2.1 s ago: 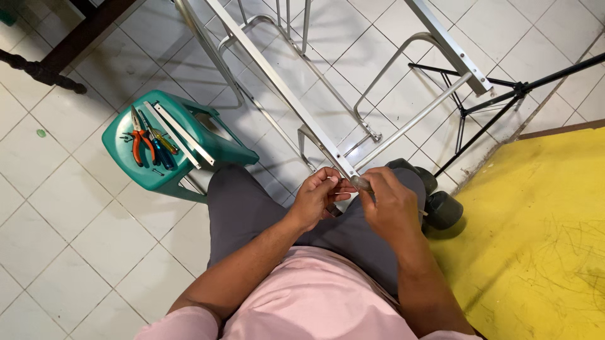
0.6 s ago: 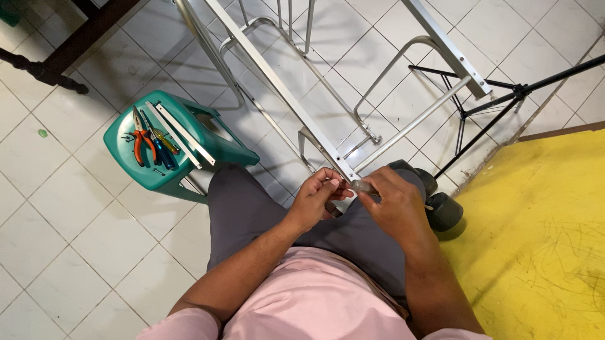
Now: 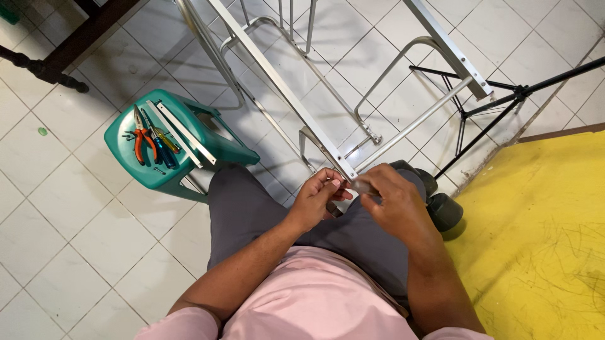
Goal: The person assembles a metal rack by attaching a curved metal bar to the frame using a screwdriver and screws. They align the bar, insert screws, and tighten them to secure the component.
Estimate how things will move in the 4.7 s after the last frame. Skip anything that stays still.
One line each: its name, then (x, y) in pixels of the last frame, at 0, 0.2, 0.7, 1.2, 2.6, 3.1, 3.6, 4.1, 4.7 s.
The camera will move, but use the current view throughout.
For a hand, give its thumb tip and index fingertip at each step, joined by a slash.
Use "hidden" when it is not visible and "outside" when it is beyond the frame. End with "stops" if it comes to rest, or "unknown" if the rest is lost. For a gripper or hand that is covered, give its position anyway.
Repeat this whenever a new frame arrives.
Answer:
gray-handled screwdriver: (365, 188) (363, 187) (359, 188) (359, 191) (357, 198) (355, 197) (361, 193) (381, 209) (386, 189)
small metal bolt: hidden hidden hidden hidden hidden hidden hidden (359, 189) (360, 176)
right hand: (360, 195)/(362, 182) (360, 190)/(362, 182) (362, 195)/(361, 183) (362, 194)/(359, 182) (358, 201)/(355, 184) (358, 202)/(355, 184) (359, 195)/(362, 184) (370, 195)/(365, 188) (369, 182)/(368, 176)

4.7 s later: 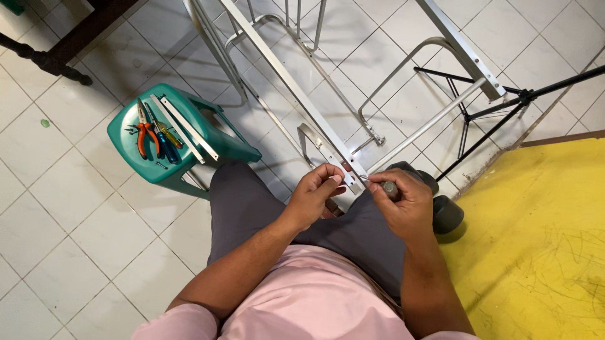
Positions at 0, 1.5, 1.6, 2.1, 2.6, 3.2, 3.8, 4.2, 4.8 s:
gray-handled screwdriver: (389, 190) (318, 246) (319, 244) (320, 241) (327, 234) (333, 226) (328, 214) (319, 214) (325, 212)
small metal bolt: (364, 177) (305, 222) (307, 221) (310, 219) (312, 214) (311, 215) (308, 210) (273, 208) (143, 175)
left hand: (338, 179)/(342, 180) (301, 220)/(304, 221) (302, 219)/(305, 219) (303, 217)/(307, 217) (305, 217)/(307, 210) (307, 219)/(310, 213) (303, 215)/(306, 209) (278, 208)/(282, 202) (147, 172)/(146, 170)
right hand: (373, 182)/(373, 176) (315, 239)/(314, 232) (317, 238)/(315, 231) (320, 235)/(319, 229) (318, 224)/(322, 217) (317, 222)/(319, 223) (318, 218)/(320, 213) (310, 219)/(310, 211) (315, 218)/(316, 213)

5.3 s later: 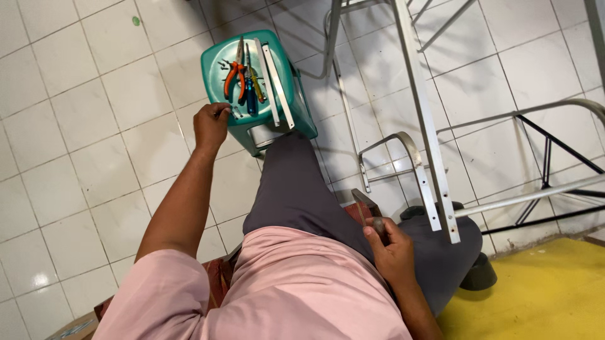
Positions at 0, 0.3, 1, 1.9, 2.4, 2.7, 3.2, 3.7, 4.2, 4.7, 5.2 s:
silver metal rack frame: (430, 113) (430, 113) (437, 111) (439, 97) (421, 102) (428, 104) (447, 108) stops
gray-handled screwdriver: (376, 225) (381, 253) outside (520, 240) (436, 243) (444, 245) (585, 279) (566, 235) (561, 239) (557, 239) (567, 223)
small metal bolt: (233, 112) (243, 115) (283, 128) stops
left hand: (228, 109)/(228, 106) (231, 103)/(227, 94) (426, 184)/(413, 153) (369, 96)/(372, 82) (336, 88)/(336, 54) (340, 93)/(327, 50) (409, 223)/(403, 222) (449, 191)/(461, 195) (456, 200)/(464, 199) stops
right hand: (365, 227)/(369, 223) (369, 262)/(369, 253) outside (504, 225)/(504, 236) (422, 231)/(435, 245) (428, 235)/(439, 248) outside/(579, 278) outside/(556, 236) outside/(551, 237) outside/(546, 240) outside/(567, 217)

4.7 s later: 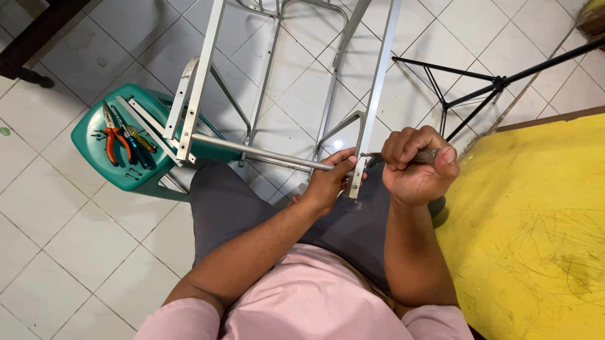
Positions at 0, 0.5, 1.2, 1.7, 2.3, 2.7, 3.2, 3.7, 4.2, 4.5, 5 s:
gray-handled screwdriver: (411, 156) (404, 140) (402, 142) (394, 152) (394, 153) (397, 142) (394, 154) (394, 158) (389, 148) (394, 134) (395, 141)
right hand: (453, 149)/(408, 160) (452, 136)/(406, 135) (445, 141)/(401, 147) (432, 146)/(392, 161) (434, 135)/(398, 154) (422, 117)/(407, 122) (410, 138)/(403, 160) (401, 149)/(399, 169) (417, 136)/(383, 126) (430, 127)/(393, 132) (435, 135)/(390, 126)

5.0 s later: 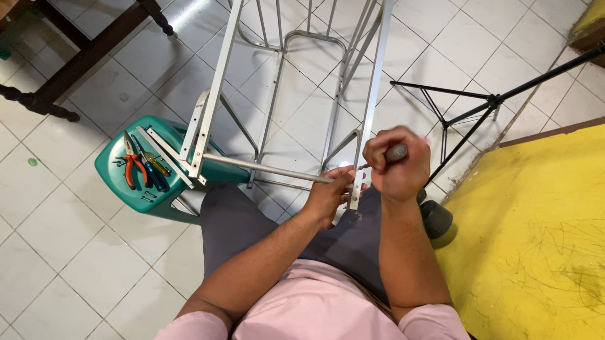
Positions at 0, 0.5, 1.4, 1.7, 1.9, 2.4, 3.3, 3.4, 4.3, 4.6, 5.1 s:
gray-handled screwdriver: (389, 156) (390, 153) (392, 153) (391, 155) (392, 148) (397, 151) (381, 167) (379, 172) (371, 172) stops
left hand: (353, 170)/(358, 170) (352, 171)/(358, 170) (349, 168)/(355, 169) (349, 169)/(355, 169) (350, 173)/(354, 168) (344, 166)/(357, 166) (337, 166)/(345, 168) stops
right hand: (426, 150)/(384, 142) (422, 149)/(392, 141) (426, 147)/(395, 142) (426, 151)/(394, 141) (430, 138)/(392, 142) (440, 131)/(392, 154) (366, 161)/(366, 157) (364, 167)/(364, 162) (357, 168)/(363, 165) (355, 174)/(359, 164) (358, 169)/(360, 162)

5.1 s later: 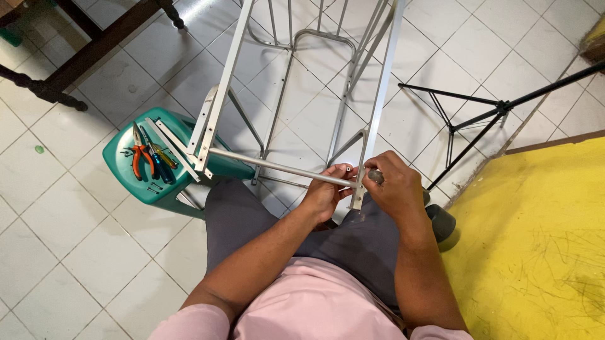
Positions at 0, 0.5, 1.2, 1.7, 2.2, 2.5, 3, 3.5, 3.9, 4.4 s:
gray-handled screwdriver: (375, 177) (391, 191) (374, 212) (372, 208) (376, 207) (366, 204) (347, 219) (353, 223) (361, 216) (427, 198)
small metal bolt: (364, 176) (365, 181) (336, 197) (339, 195) (337, 195) (327, 197) (240, 202) (152, 198) (156, 194) (151, 191)
left hand: (343, 164)/(350, 170) (330, 198)/(335, 203) (321, 190)/(330, 192) (323, 196)/(329, 191) (325, 195)/(327, 189) (318, 197)/(318, 190) (236, 205)/(238, 200) (145, 197)/(147, 197) (151, 191)/(153, 190) (234, 188)/(233, 189)
right hand: (366, 170)/(369, 163) (370, 182)/(370, 178) (345, 203)/(345, 198) (346, 197)/(350, 194) (347, 198)/(350, 195) (342, 194)/(341, 200) (320, 216)/(319, 204) (326, 218)/(325, 210) (334, 211)/(332, 203) (485, 210)/(417, 188)

